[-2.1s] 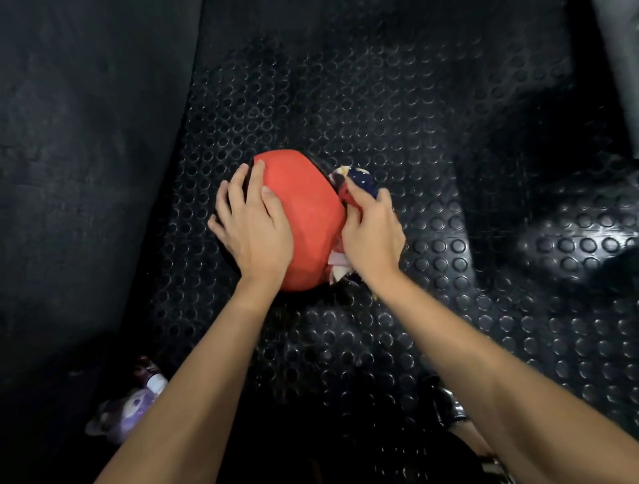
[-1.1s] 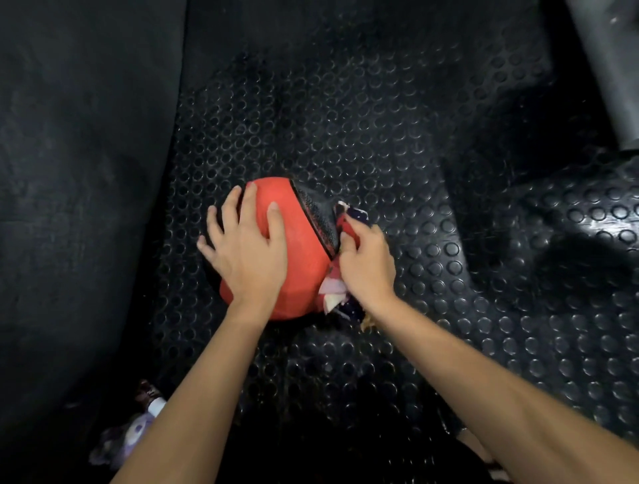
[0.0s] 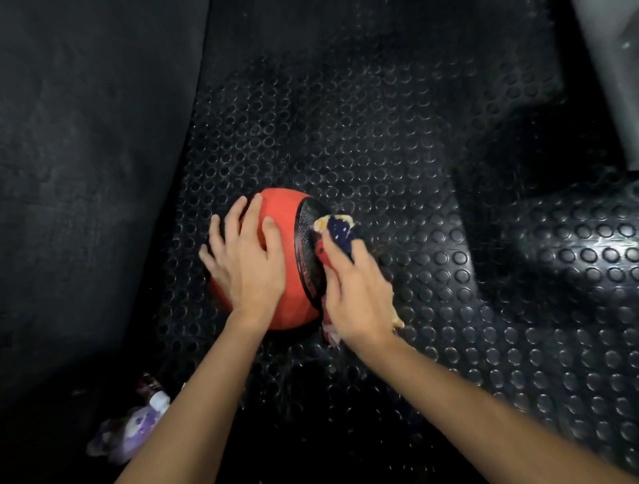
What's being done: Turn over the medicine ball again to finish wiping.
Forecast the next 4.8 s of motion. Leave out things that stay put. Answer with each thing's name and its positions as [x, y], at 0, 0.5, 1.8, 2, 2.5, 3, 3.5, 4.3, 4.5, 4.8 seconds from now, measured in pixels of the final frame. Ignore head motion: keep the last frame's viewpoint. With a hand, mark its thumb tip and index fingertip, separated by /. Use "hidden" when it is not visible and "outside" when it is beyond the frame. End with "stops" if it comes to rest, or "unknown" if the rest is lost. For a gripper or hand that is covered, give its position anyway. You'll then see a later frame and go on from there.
red and black medicine ball: [280, 258] [279, 258] [284, 257] [279, 256] [279, 251] [285, 251] [297, 254] [285, 261] [282, 257] [273, 254]
multicolored patchwork cleaning cloth: [342, 274] [325, 274] [333, 253] [335, 280] [335, 265] [336, 266] [371, 292] [353, 267] [362, 276] [341, 311]
left hand: [268, 217]/[256, 193] [259, 220]/[251, 195] [265, 218]/[258, 195] [250, 215]/[240, 192] [271, 215]/[247, 194] [282, 215]/[256, 193] [305, 232]/[287, 202] [283, 245]/[267, 212] [276, 238]/[261, 208] [261, 226]/[242, 201]
right hand: [328, 261]/[320, 227] [306, 254]/[291, 218] [319, 237]/[302, 205] [328, 273]/[318, 235] [331, 254]/[322, 217] [336, 252]/[331, 215] [358, 251]/[345, 241] [342, 225]/[332, 205] [346, 240]/[335, 235] [337, 259]/[328, 247]

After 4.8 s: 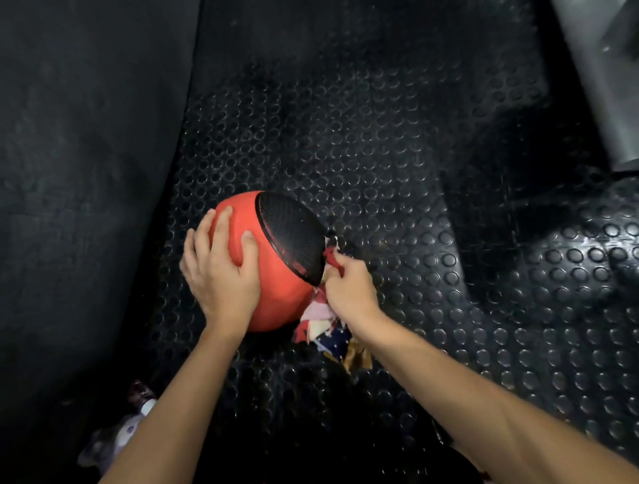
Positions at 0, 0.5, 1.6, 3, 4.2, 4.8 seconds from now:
red and black medicine ball: [261, 260] [293, 228] [315, 216] [280, 238] [286, 239] [285, 240]
multicolored patchwork cleaning cloth: [330, 315] [375, 276] [416, 243] [347, 249] [349, 222] [364, 258]
left hand: [247, 233]/[229, 208] [250, 214]/[258, 179] [320, 213]/[300, 151] [315, 243]/[243, 178] [311, 258]/[247, 185] [315, 257]/[244, 188]
right hand: [325, 264]/[317, 252] [377, 227]/[368, 209] [422, 194]/[408, 186] [346, 219]/[340, 193] [333, 189]/[317, 178] [354, 221]/[341, 215]

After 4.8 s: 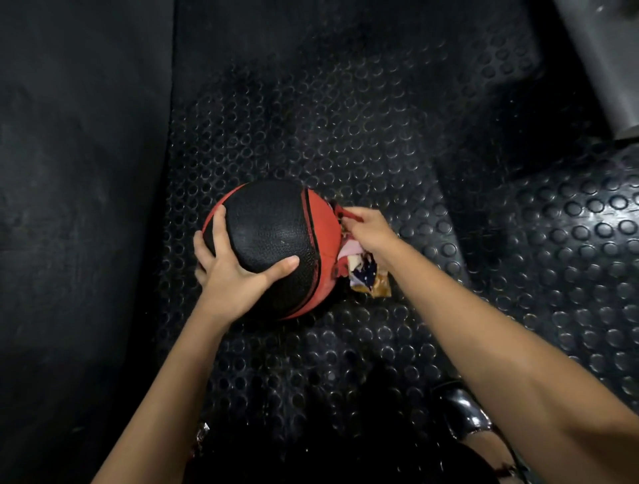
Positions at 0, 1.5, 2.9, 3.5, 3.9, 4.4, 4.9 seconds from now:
red and black medicine ball: [273, 250] [267, 243] [262, 250] [254, 247] [252, 246] [255, 250] [264, 220]
multicolored patchwork cleaning cloth: [359, 257] [341, 250] [337, 280] [309, 283] [296, 278] [327, 302] [387, 253]
left hand: [303, 265]/[226, 200] [286, 196]/[281, 174] [243, 203]/[238, 184] [214, 200]/[212, 183] [207, 201]/[204, 185] [218, 202]/[208, 188] [251, 175]/[235, 156]
right hand: [345, 220]/[332, 215] [335, 210]/[333, 195] [337, 236]/[327, 222] [310, 250]/[311, 218] [292, 256]/[294, 220] [329, 263]/[320, 253] [395, 215]/[387, 203]

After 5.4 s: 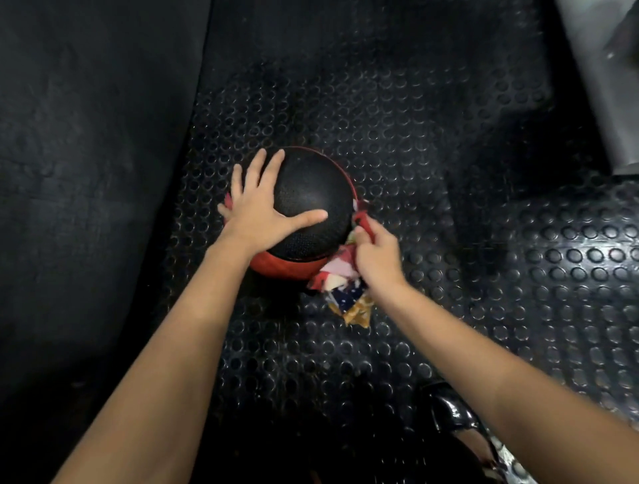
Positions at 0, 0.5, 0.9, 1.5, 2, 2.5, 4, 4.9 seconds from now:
red and black medicine ball: [292, 213] [287, 213] [288, 212] [291, 214] [285, 214] [289, 220] [299, 237] [296, 248]
multicolored patchwork cleaning cloth: [344, 272] [330, 284] [343, 272] [363, 249] [350, 266] [353, 216] [361, 226] [340, 229]
left hand: [325, 210]/[282, 148] [316, 205]/[269, 151] [318, 201]/[268, 148] [323, 209]/[276, 152] [316, 190]/[282, 151] [316, 219]/[277, 159] [303, 211]/[289, 186] [296, 237]/[280, 203]
right hand: [361, 228]/[351, 214] [340, 249]/[331, 245] [352, 227]/[342, 222] [365, 213]/[351, 209] [356, 216]/[348, 206] [348, 177]/[342, 160] [352, 203]/[337, 181] [311, 211]/[285, 189]

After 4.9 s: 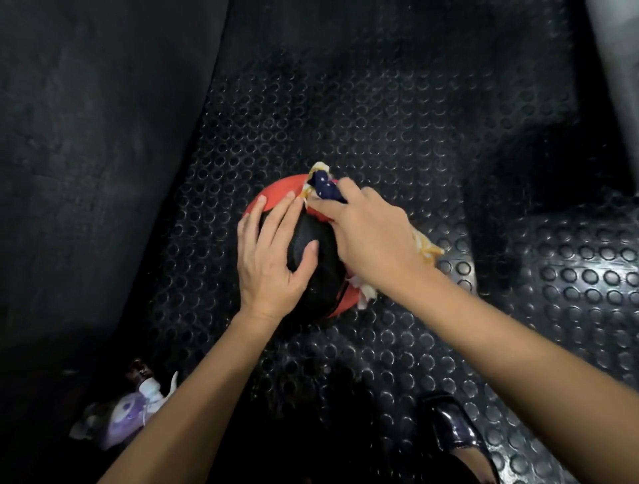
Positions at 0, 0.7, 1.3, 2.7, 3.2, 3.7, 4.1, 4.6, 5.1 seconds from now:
red and black medicine ball: [310, 247] [328, 226] [331, 232] [344, 231] [343, 233] [347, 230] stops
multicolored patchwork cleaning cloth: [357, 232] [426, 270] [385, 239] [422, 212] [480, 237] [451, 264] stops
left hand: [311, 236]/[296, 200] [346, 204]/[300, 162] [360, 265]/[313, 168] [367, 255]/[362, 167] [347, 234]/[295, 155] [344, 225]/[301, 166] [363, 233]/[335, 160] stops
right hand: [329, 210]/[303, 185] [410, 235]/[394, 211] [375, 225]/[366, 190] [411, 179]/[393, 159] [501, 206]/[499, 191] [452, 274]/[446, 266] [412, 269]/[435, 230] [416, 271]/[435, 228] [437, 263]/[443, 231]

